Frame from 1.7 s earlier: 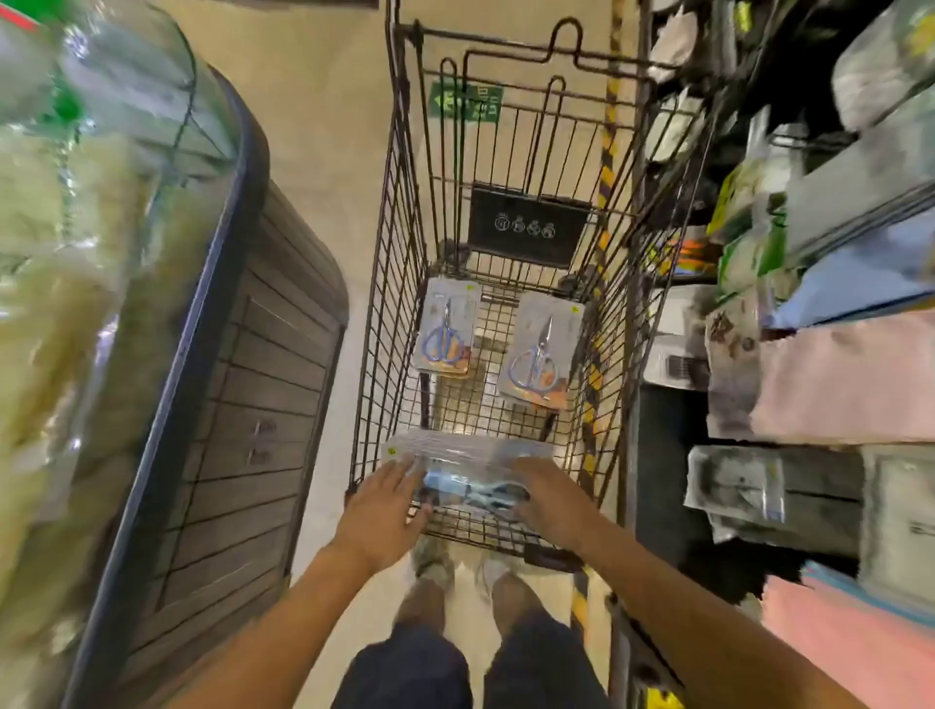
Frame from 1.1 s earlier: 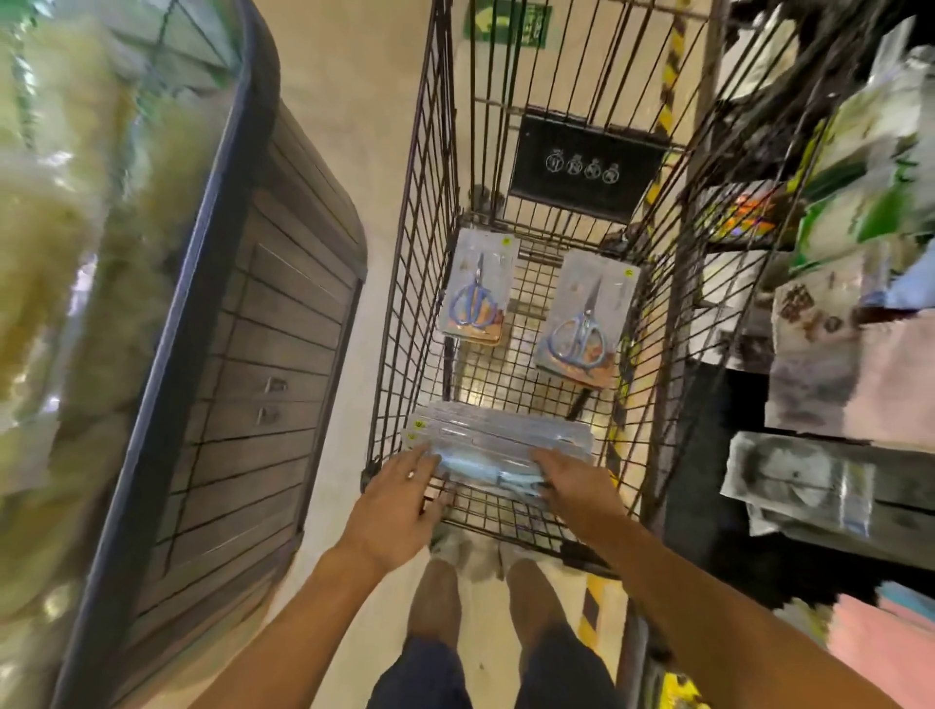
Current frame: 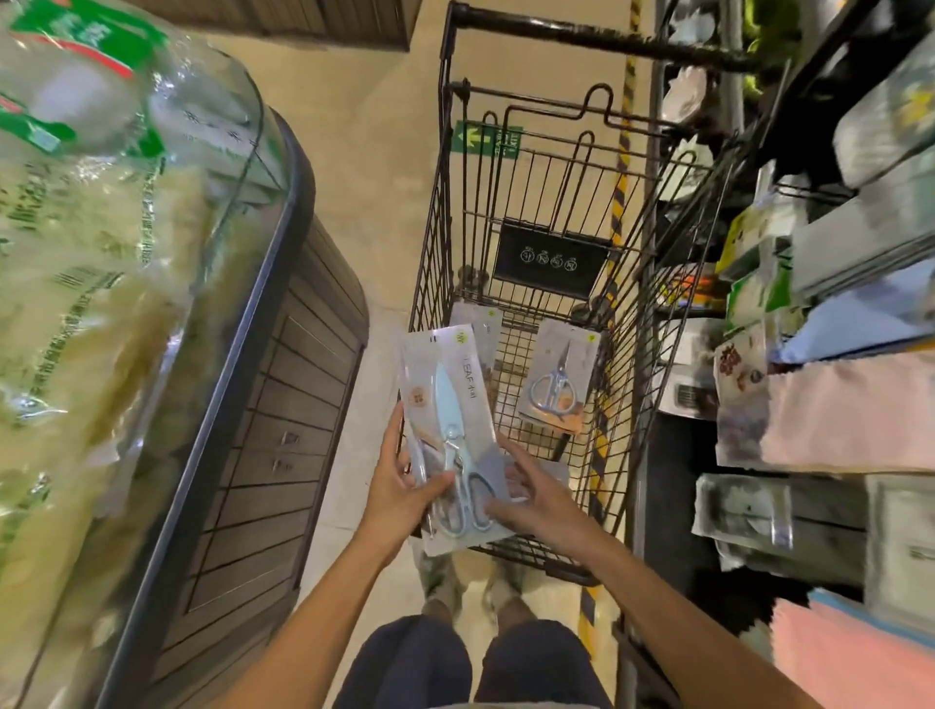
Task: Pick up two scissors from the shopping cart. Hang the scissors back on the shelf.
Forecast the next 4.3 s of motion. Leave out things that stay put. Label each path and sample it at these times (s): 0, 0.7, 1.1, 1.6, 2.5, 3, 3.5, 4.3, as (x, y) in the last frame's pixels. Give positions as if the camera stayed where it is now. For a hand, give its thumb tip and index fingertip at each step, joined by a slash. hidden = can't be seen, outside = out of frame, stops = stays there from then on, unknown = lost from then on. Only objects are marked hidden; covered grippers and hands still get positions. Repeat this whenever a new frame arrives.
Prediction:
light blue scissors pack: (453, 439) (433, 440) (430, 421) (443, 355) outside hidden hidden hidden
light blue scissors pack: (546, 474) (503, 489) (518, 465) (623, 388) outside hidden hidden hidden
left hand: (460, 475)/(407, 400) (428, 474)/(403, 409) (427, 454)/(397, 381) (442, 404)/(383, 283) outside/(684, 661) unknown
right hand: (484, 508)/(498, 438) (517, 527)/(511, 479) (545, 484)/(536, 439) (645, 441)/(688, 351) outside unknown

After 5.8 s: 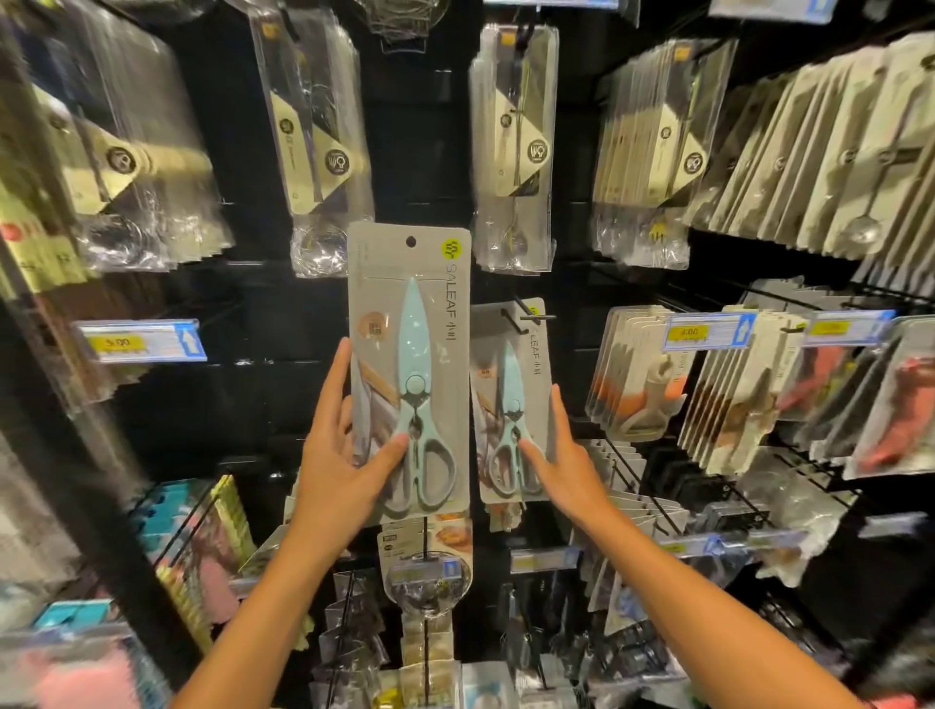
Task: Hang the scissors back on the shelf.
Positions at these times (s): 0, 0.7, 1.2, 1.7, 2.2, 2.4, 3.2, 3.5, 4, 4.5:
light blue scissors pack: (412, 373) (412, 351) (423, 379) (471, 452) (528, 455) (528, 452) (505, 381) (504, 368) (504, 368) hidden
light blue scissors pack: (511, 402) (500, 378) (506, 309) (506, 309) (506, 309) (506, 309) hidden hidden hidden hidden
left hand: (411, 432)/(349, 340) (411, 406)/(346, 316) (420, 440)/(362, 353) (469, 512)/(415, 413) (528, 504)/(476, 399) (527, 503)/(475, 400) (509, 419)/(471, 353) (491, 457)/(460, 389) (338, 622)/(321, 561) outside
right hand: (519, 441)/(558, 384) (505, 412)/(542, 362) (489, 418)/(498, 363) (515, 481)/(524, 414) (576, 471)/(580, 411) (577, 470)/(577, 411) (510, 413)/(542, 351) (522, 457)/(524, 403) (402, 576)/(377, 536) outside

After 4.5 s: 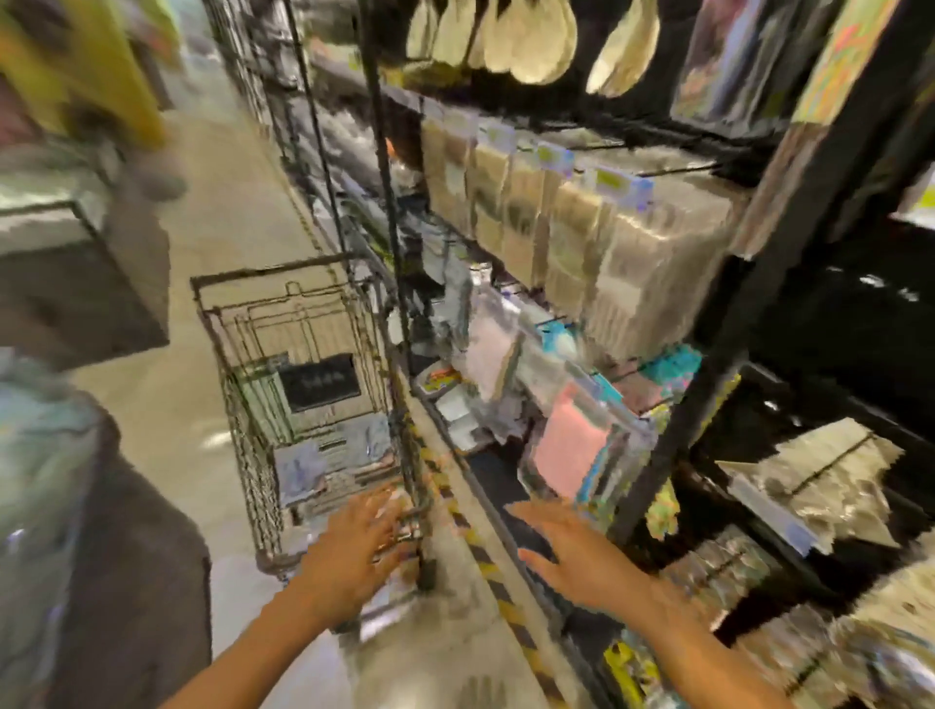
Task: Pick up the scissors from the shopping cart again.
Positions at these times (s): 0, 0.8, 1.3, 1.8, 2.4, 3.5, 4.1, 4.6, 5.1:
dark blue scissors pack: hidden (355, 535) (355, 535) (355, 535) (347, 526) (287, 464) (292, 485) (278, 449) (238, 372)
dark blue scissors pack: hidden hidden hidden hidden hidden (349, 510) (349, 510) (335, 480) (319, 365)
left hand: (408, 538)/(405, 500) (265, 526)/(260, 538) (304, 507)/(294, 518) (311, 505)/(304, 508) (303, 509)/(294, 499) (286, 468)/(256, 437) (290, 494)/(267, 453) (275, 454)/(249, 414) (234, 375)/(193, 334)
right hand: (517, 546)/(508, 502) (367, 496)/(360, 478) (372, 482)/(363, 475) (360, 513)/(350, 502) (362, 509)/(355, 498) (371, 496)/(360, 486) (364, 532)/(348, 513) (361, 473)/(351, 463) (331, 380)/(346, 348)

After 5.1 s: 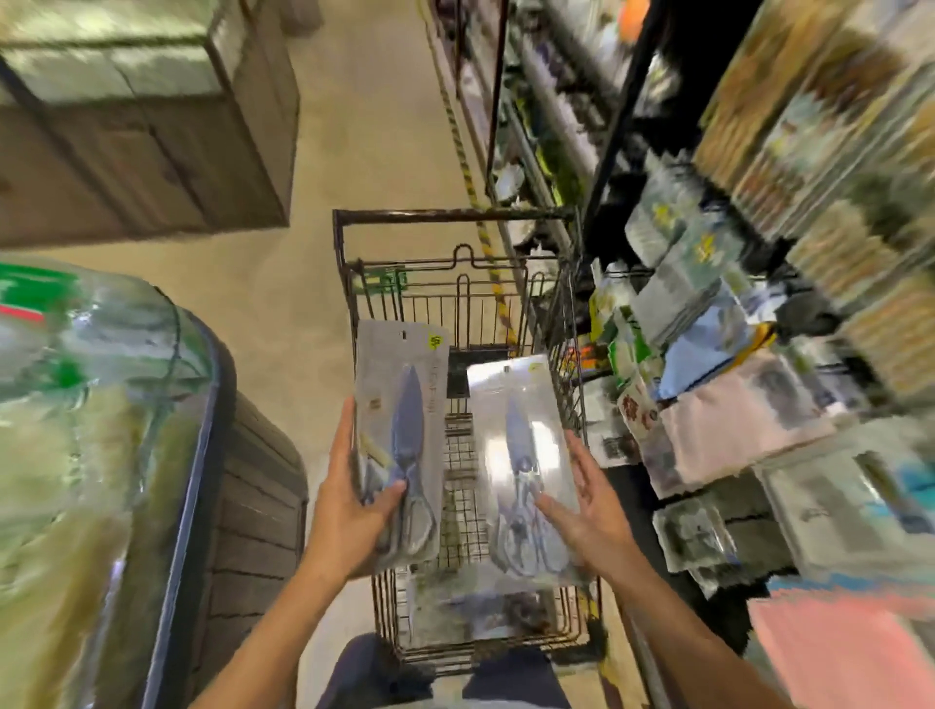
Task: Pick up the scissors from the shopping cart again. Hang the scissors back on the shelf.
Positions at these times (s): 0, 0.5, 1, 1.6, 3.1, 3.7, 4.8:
dark blue scissors pack: (400, 443) (437, 499) outside hidden hidden hidden hidden
dark blue scissors pack: (522, 465) (590, 602) outside hidden hidden hidden hidden
left hand: (403, 478)/(351, 399) (430, 546)/(404, 435) outside unknown
right hand: (537, 500)/(563, 438) (596, 654)/(679, 597) outside unknown

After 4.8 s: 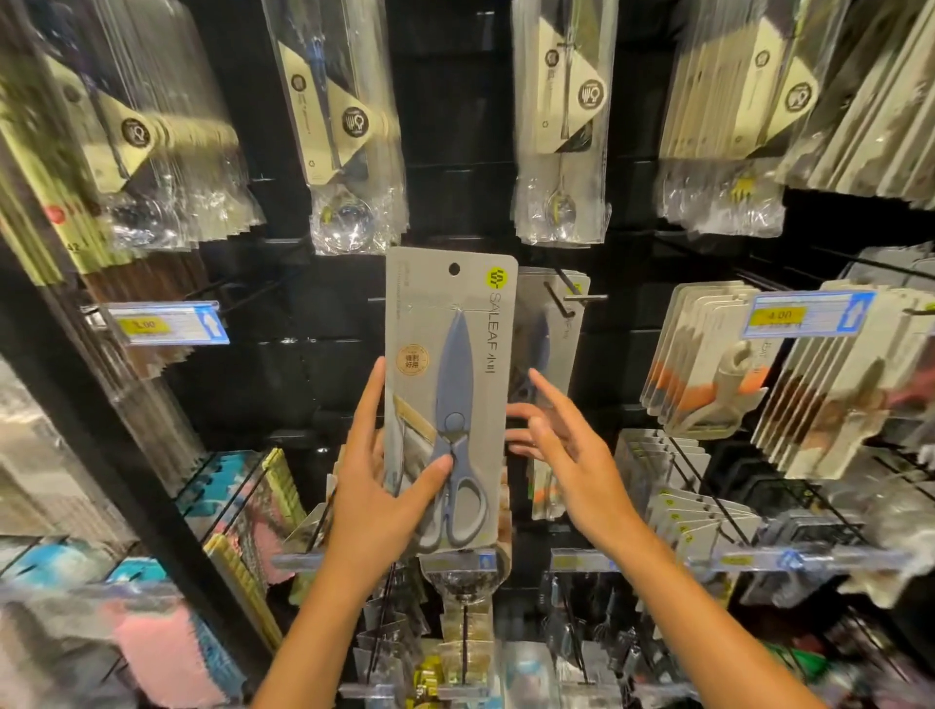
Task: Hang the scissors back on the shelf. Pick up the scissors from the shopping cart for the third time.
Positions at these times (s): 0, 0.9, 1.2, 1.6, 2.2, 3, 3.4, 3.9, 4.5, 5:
dark blue scissors pack: (449, 402) (550, 444) (573, 446) (564, 425) (556, 364) (510, 414) hidden hidden hidden hidden
left hand: (451, 456)/(383, 360) (546, 497)/(488, 372) (570, 488)/(509, 364) (563, 463)/(507, 356) (553, 411)/(512, 334) outside outside unknown
right hand: (535, 424)/(536, 378) (599, 476)/(617, 409) (624, 468)/(636, 406) (602, 453)/(617, 389) (568, 420)/(591, 357) outside outside outside outside outside

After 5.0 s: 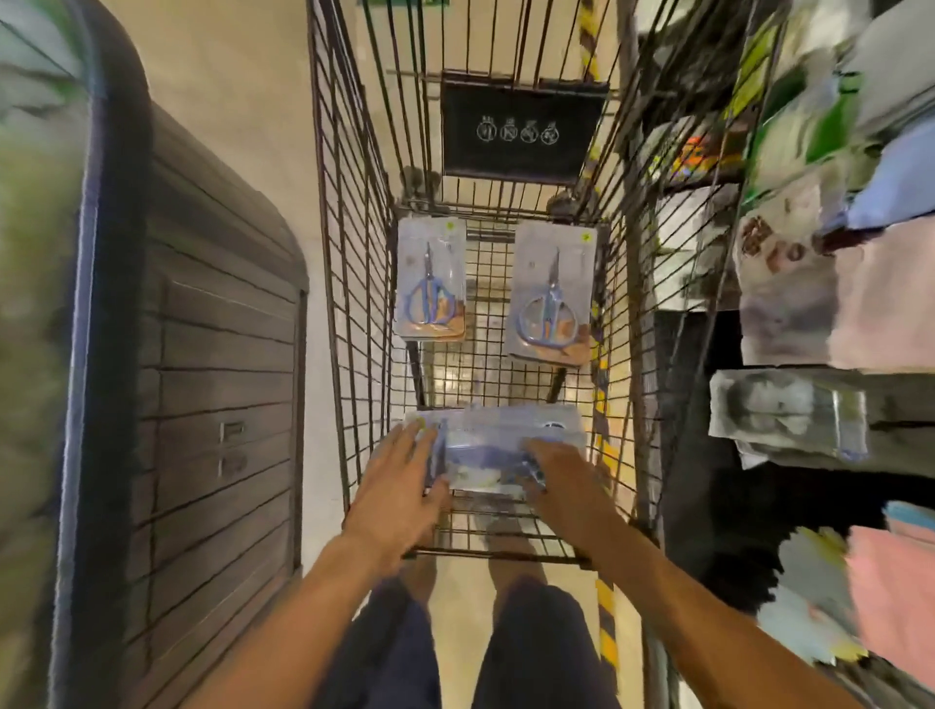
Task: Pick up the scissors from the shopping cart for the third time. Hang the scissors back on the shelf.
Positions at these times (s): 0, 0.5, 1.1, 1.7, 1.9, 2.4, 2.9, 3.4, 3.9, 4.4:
dark blue scissors pack: (494, 450) (485, 451) (498, 403) (430, 408) (429, 411) (423, 410) (414, 365) (91, 324) hidden hidden
light blue scissors pack: hidden hidden (504, 442) (504, 442) (504, 442) (505, 443) (547, 408) (724, 451) hidden hidden
left hand: (447, 471)/(432, 415) (449, 476)/(438, 431) (466, 438)/(431, 382) (438, 424)/(390, 360) (434, 430)/(389, 367) (429, 426)/(382, 364) (417, 388)/(330, 274) unknown
right hand: (520, 487)/(518, 459) (517, 459)/(512, 430) (543, 418)/(539, 381) (515, 460)/(521, 410) (513, 475)/(511, 415) (520, 461)/(508, 426) (555, 436)/(567, 347) (698, 527)/(926, 238) unknown

